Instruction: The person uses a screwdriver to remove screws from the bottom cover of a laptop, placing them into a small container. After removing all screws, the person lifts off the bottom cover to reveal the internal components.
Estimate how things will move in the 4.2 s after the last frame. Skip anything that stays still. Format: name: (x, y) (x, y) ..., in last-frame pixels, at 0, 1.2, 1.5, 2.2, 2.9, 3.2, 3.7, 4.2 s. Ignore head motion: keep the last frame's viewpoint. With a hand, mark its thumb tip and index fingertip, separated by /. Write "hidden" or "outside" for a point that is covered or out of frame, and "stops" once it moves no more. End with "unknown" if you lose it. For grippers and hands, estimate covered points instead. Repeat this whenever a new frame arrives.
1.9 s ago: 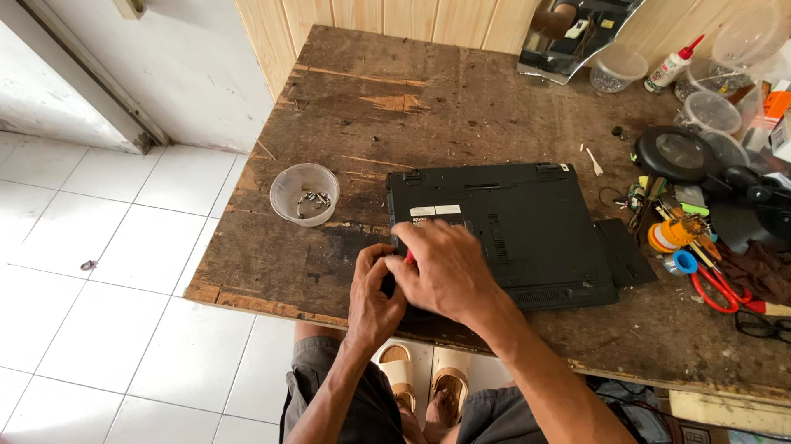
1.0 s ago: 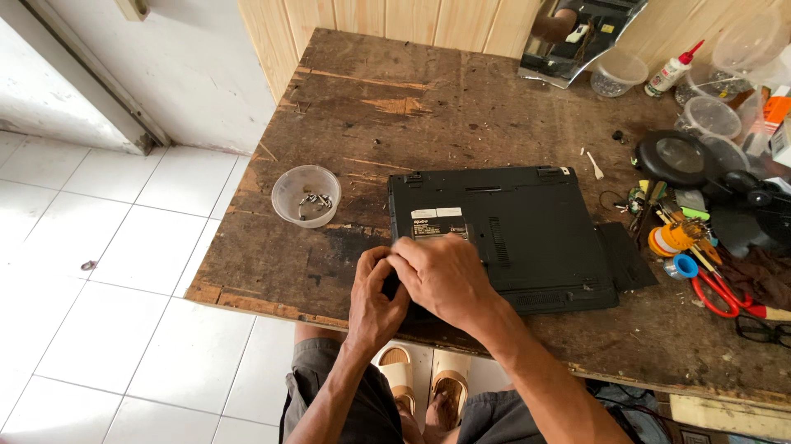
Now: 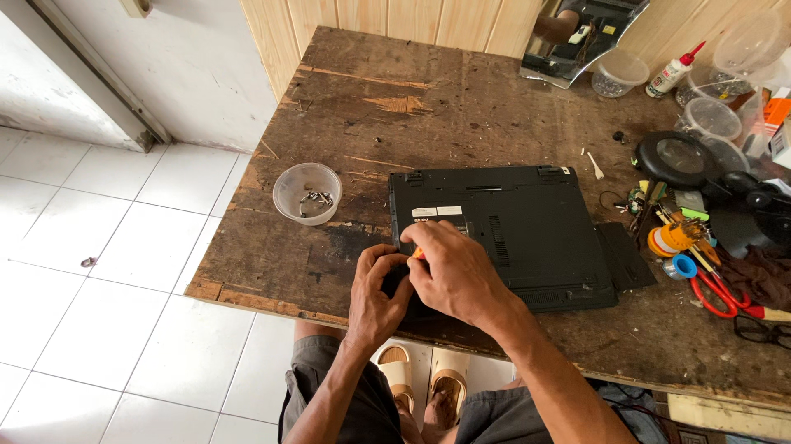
black laptop: (502, 242) (502, 242) (502, 242) (498, 239) (493, 261) (500, 274) stops
red and yellow screwdriver: (418, 253) (484, 261) (498, 250) (530, 243) (588, 258) (554, 242) (415, 247) hidden
left hand: (413, 274)/(409, 259) (311, 202)/(317, 202) (301, 204)/(302, 207) (422, 240)/(388, 198) (410, 249)/(382, 206) (408, 277)/(386, 245) (409, 269)/(392, 246) (392, 261)/(393, 260)
right hand: (411, 262)/(404, 240) (496, 256)/(491, 247) (509, 245)/(507, 243) (530, 246)/(536, 237) (593, 265)/(599, 259) (557, 247)/(561, 239) (405, 251)/(407, 248) (377, 245)/(379, 244)

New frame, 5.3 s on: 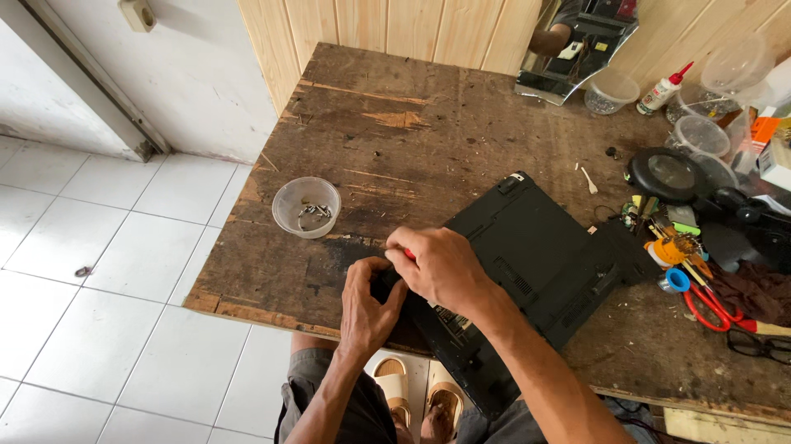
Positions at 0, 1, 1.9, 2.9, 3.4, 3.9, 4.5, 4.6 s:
red and yellow screwdriver: (408, 254) (412, 249) (412, 252) (416, 254) (426, 255) (429, 262) (419, 261) (413, 263)
left hand: (405, 278)/(388, 263) (404, 279)/(388, 263) (406, 281)/(388, 268) (401, 273)/(390, 271) (394, 273)/(386, 272) (392, 267)/(384, 274) (386, 280)/(388, 270) (387, 280)/(389, 270)
right hand: (390, 253)/(392, 253) (389, 249)/(402, 251) (396, 251)/(397, 240) (401, 255)/(404, 241) (411, 255)/(414, 240) (418, 257)/(419, 242) (412, 262)/(408, 243) (408, 266)/(400, 245)

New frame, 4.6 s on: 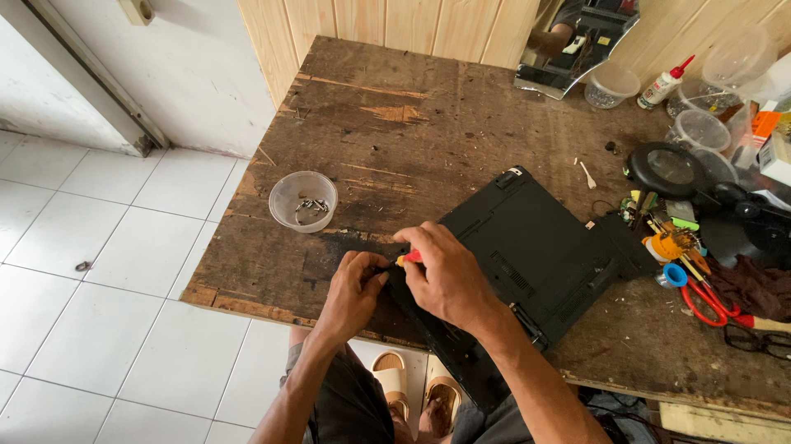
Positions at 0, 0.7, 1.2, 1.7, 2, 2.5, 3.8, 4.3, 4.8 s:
red and yellow screwdriver: (409, 258) (405, 257) (401, 256) (395, 261) (398, 258) (402, 257) (486, 264) (497, 245) (487, 236)
left hand: (384, 275)/(385, 264) (386, 273)/(387, 266) (386, 274)/(385, 266) (386, 276)/(385, 268) (387, 274)/(387, 267) (387, 274)/(387, 267) (324, 211)/(322, 214) (364, 227)/(356, 207) (460, 263)/(462, 233)
right hand: (404, 261)/(396, 239) (390, 252)/(394, 251) (399, 262)/(394, 248) (386, 272)/(387, 251) (394, 265)/(392, 253) (393, 266)/(392, 246) (485, 267)/(488, 249) (496, 245)/(498, 235) (476, 235)/(480, 229)

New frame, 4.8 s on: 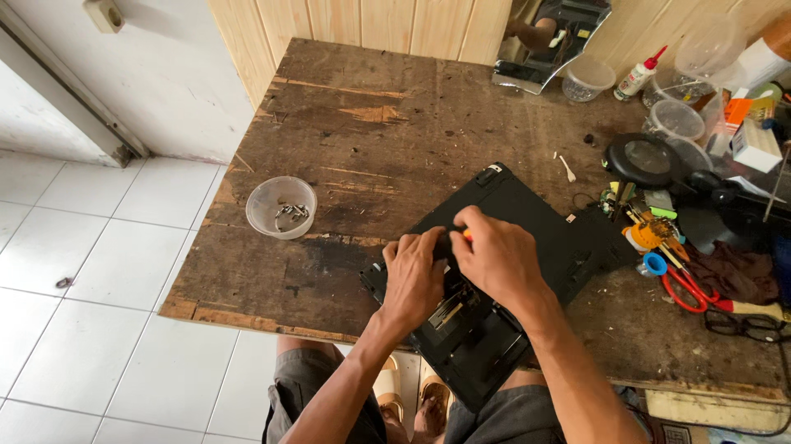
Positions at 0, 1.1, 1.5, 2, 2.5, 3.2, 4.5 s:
right hand: (455, 234)/(459, 227) (450, 226)/(447, 223) (442, 221)/(443, 211) (443, 211)/(466, 230) (448, 217)/(450, 218) (448, 212)/(463, 232) (460, 225)/(459, 211)

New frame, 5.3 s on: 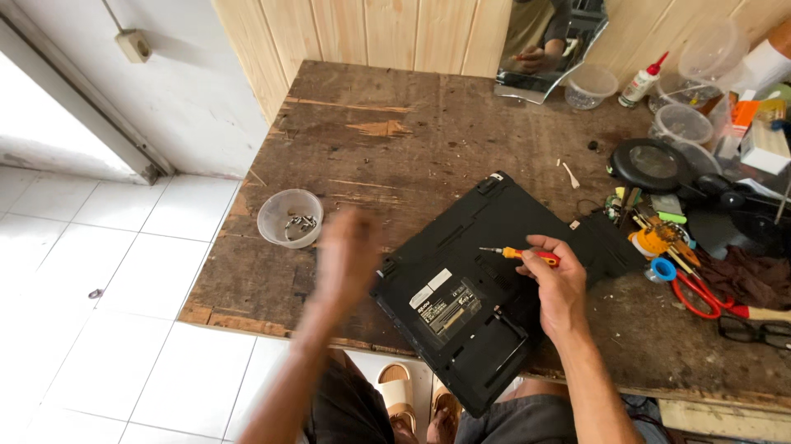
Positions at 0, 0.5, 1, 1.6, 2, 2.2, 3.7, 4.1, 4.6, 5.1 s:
red and yellow screwdriver: (519, 254) (513, 277) (503, 273) (489, 267) (490, 270) hidden (505, 265) (492, 276) (499, 266) (498, 265)
left hand: (375, 226)/(373, 228) (308, 223)/(297, 211) (470, 281)/(477, 251) (478, 286)/(474, 286) (479, 289)/(481, 284) (478, 287)/(475, 286) (488, 289)/(477, 277) (486, 306)/(470, 269) stops
right hand: (524, 253)/(529, 239) (509, 270)/(512, 262) (475, 262)/(477, 266) (483, 267)/(486, 268) (482, 276)/(479, 255) (480, 253)/(490, 264) (483, 260)/(492, 252) (491, 258)/(499, 264) (492, 274)/(488, 257) (490, 276)/(488, 249)

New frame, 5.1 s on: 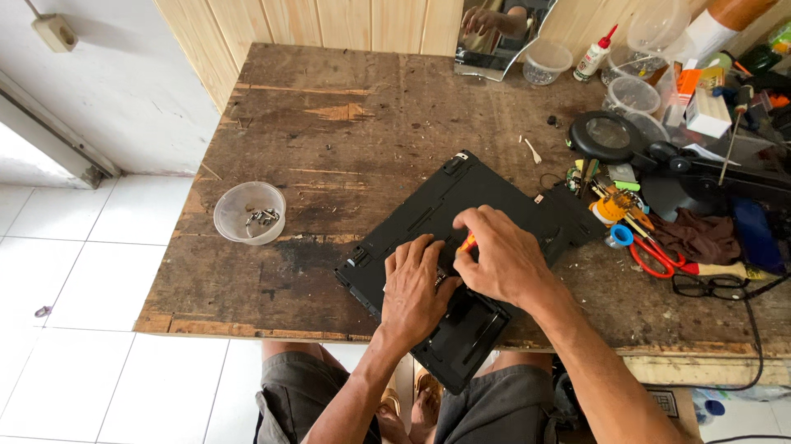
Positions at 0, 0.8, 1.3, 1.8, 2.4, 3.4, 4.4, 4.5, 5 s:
left hand: (458, 283)/(442, 248) (454, 282)/(441, 248) (459, 284)/(441, 248) (457, 283)/(441, 247) (459, 281)/(442, 248) (468, 307)/(443, 253) stops
right hand: (460, 254)/(456, 228) (457, 250)/(457, 222) (456, 228)/(468, 229) (453, 245)/(450, 223) (471, 248)/(462, 221) (453, 244)/(455, 234) (464, 245)/(462, 225) (463, 245)/(464, 226) (458, 254)/(451, 234)

